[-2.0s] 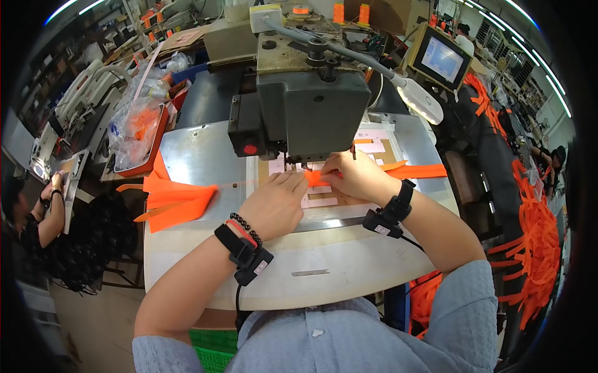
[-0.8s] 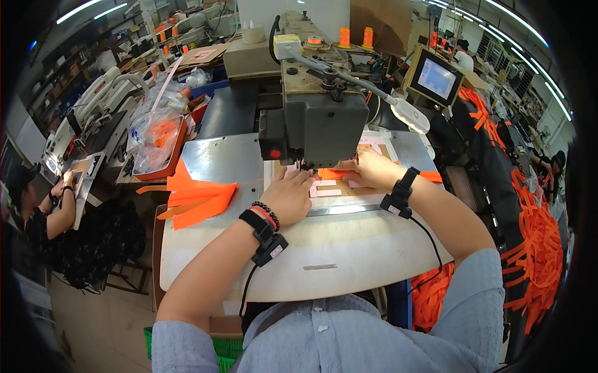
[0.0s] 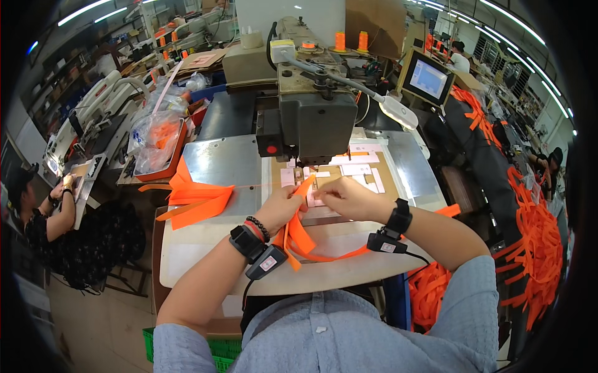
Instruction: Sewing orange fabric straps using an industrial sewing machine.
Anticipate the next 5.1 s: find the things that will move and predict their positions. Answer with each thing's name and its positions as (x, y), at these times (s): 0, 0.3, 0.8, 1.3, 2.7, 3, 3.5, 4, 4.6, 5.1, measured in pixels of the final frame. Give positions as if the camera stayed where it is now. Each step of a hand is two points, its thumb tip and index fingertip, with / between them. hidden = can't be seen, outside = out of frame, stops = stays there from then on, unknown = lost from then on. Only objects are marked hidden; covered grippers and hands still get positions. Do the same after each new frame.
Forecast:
long orange strap with sewn end tabs: (299, 233) (291, 235) (214, 225) (198, 185) stops
short wide orange strip: hidden hidden hidden hidden (438, 251) (465, 214) (371, 190) (332, 185) (329, 184) (327, 183)
left hand: (301, 196)/(306, 198) (303, 203)/(304, 209) (198, 197)/(205, 194) (138, 218)/(133, 201) outside outside outside (319, 220)/(317, 201) (331, 226)/(318, 192) (328, 222)/(317, 197)
right hand: (323, 204)/(310, 186) (333, 199)/(313, 175) (380, 214)/(354, 199) (422, 247)/(411, 225) (439, 248)/(438, 248) (467, 199)/(461, 201) (367, 185)/(370, 190) (327, 179)/(332, 183) (323, 180)/(329, 180) (321, 179)/(323, 172)

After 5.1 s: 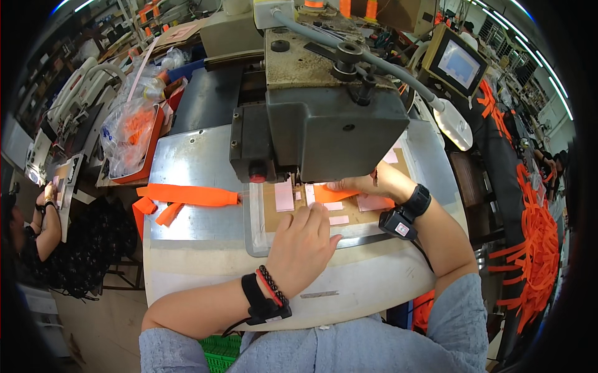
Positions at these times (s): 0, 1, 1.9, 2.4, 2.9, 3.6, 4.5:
short wide orange strip: (336, 192) (354, 189) (350, 183) stops
left hand: (335, 241)/(323, 211) (324, 226)/(318, 197) (304, 218)/(309, 191) (304, 216)/(308, 190) (304, 215)/(307, 189) (298, 215)/(301, 189) (304, 216)/(306, 192)
right hand: (328, 186)/(331, 174) (381, 184)/(388, 179) (470, 279)/(468, 282) (431, 256)/(437, 253) (433, 262)/(435, 259) (412, 251)/(418, 244) unknown

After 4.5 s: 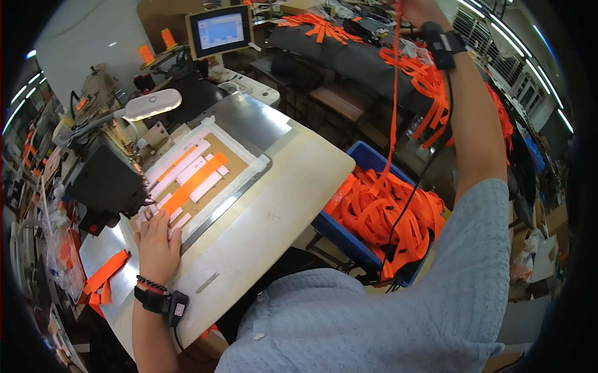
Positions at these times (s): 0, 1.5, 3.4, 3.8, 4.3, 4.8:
long orange strap with black buckle: (394, 112) (201, 173) (246, 127) stops
small orange fabric tab: hidden hidden hidden (195, 138) (179, 201) (178, 206)
left hand: (176, 233)/(167, 216) (193, 236)/(171, 216) (195, 233)/(174, 212) (195, 231)/(175, 211) (196, 236)/(176, 214) (195, 239)/(175, 215)
right hand: outside (200, 179)/(214, 178) (201, 150)/(205, 134) (200, 142)/(202, 140) (181, 197)/(188, 195) (178, 204)/(188, 198)

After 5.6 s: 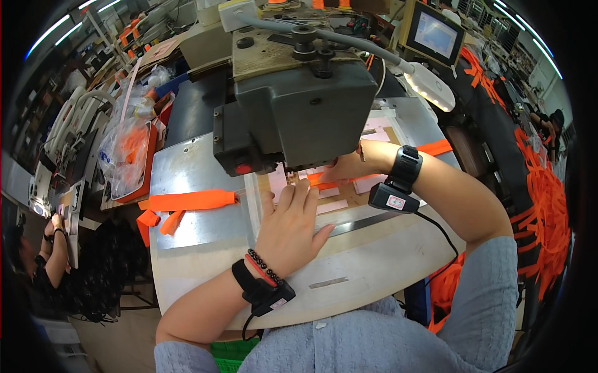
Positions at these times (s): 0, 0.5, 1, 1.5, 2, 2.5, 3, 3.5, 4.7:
left hand: (327, 228)/(315, 187) (325, 229)/(315, 186) (328, 226)/(316, 189) (327, 226)/(317, 188) (325, 226)/(316, 188) (319, 228)/(314, 190) (320, 227)/(316, 192) (321, 226)/(314, 189) (305, 214)/(302, 182)
right hand: (325, 179)/(335, 178) (321, 181)/(330, 179) (341, 176)/(332, 172) (326, 178)/(326, 181) (320, 181)/(324, 180) (319, 183)/(324, 179) (319, 183)/(322, 180) (318, 185)/(321, 181) (456, 204)/(457, 205)

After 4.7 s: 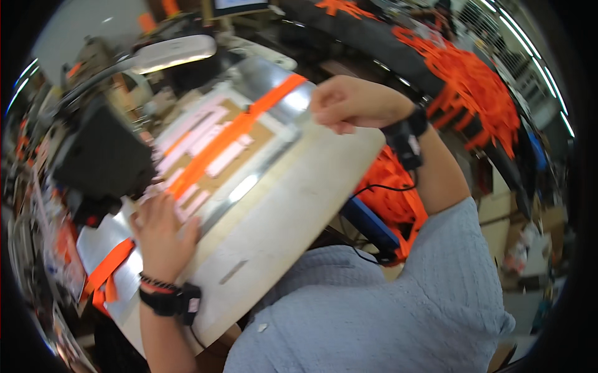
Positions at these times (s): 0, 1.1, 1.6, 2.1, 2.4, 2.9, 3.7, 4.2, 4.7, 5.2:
narrow orange strip with black patch: hidden hidden (445, 163) (262, 101) (228, 177) (243, 161) (223, 182) (211, 149) (213, 147) (220, 145)
left hand: (189, 222)/(170, 197) (173, 221)/(159, 194) (181, 225)/(165, 197) (195, 220)/(172, 196) (201, 220)/(174, 196) stops
right hand: (313, 127)/(319, 127) (393, 234)/(395, 231) (448, 156)/(450, 158) (249, 124)/(262, 107) (245, 187)/(228, 172) (254, 161)/(242, 154) (228, 186)/(225, 178) (185, 184)/(185, 173) (186, 187)/(191, 176) (188, 188)/(194, 177)

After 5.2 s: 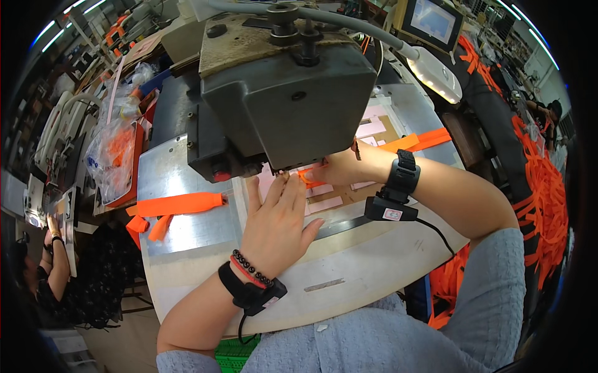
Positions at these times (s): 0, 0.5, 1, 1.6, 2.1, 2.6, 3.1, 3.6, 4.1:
left hand: (315, 221)/(301, 182) (313, 224)/(305, 184) (309, 220)/(303, 185) (293, 213)/(294, 188) (277, 207)/(281, 182) stops
right hand: (308, 176)/(318, 168) (306, 174)/(307, 160) (315, 174)/(320, 163) (455, 149)/(459, 146) (443, 224)/(446, 222) (440, 221)/(441, 221) (442, 226)/(446, 224) (440, 228)/(443, 225) (443, 221)/(443, 225)

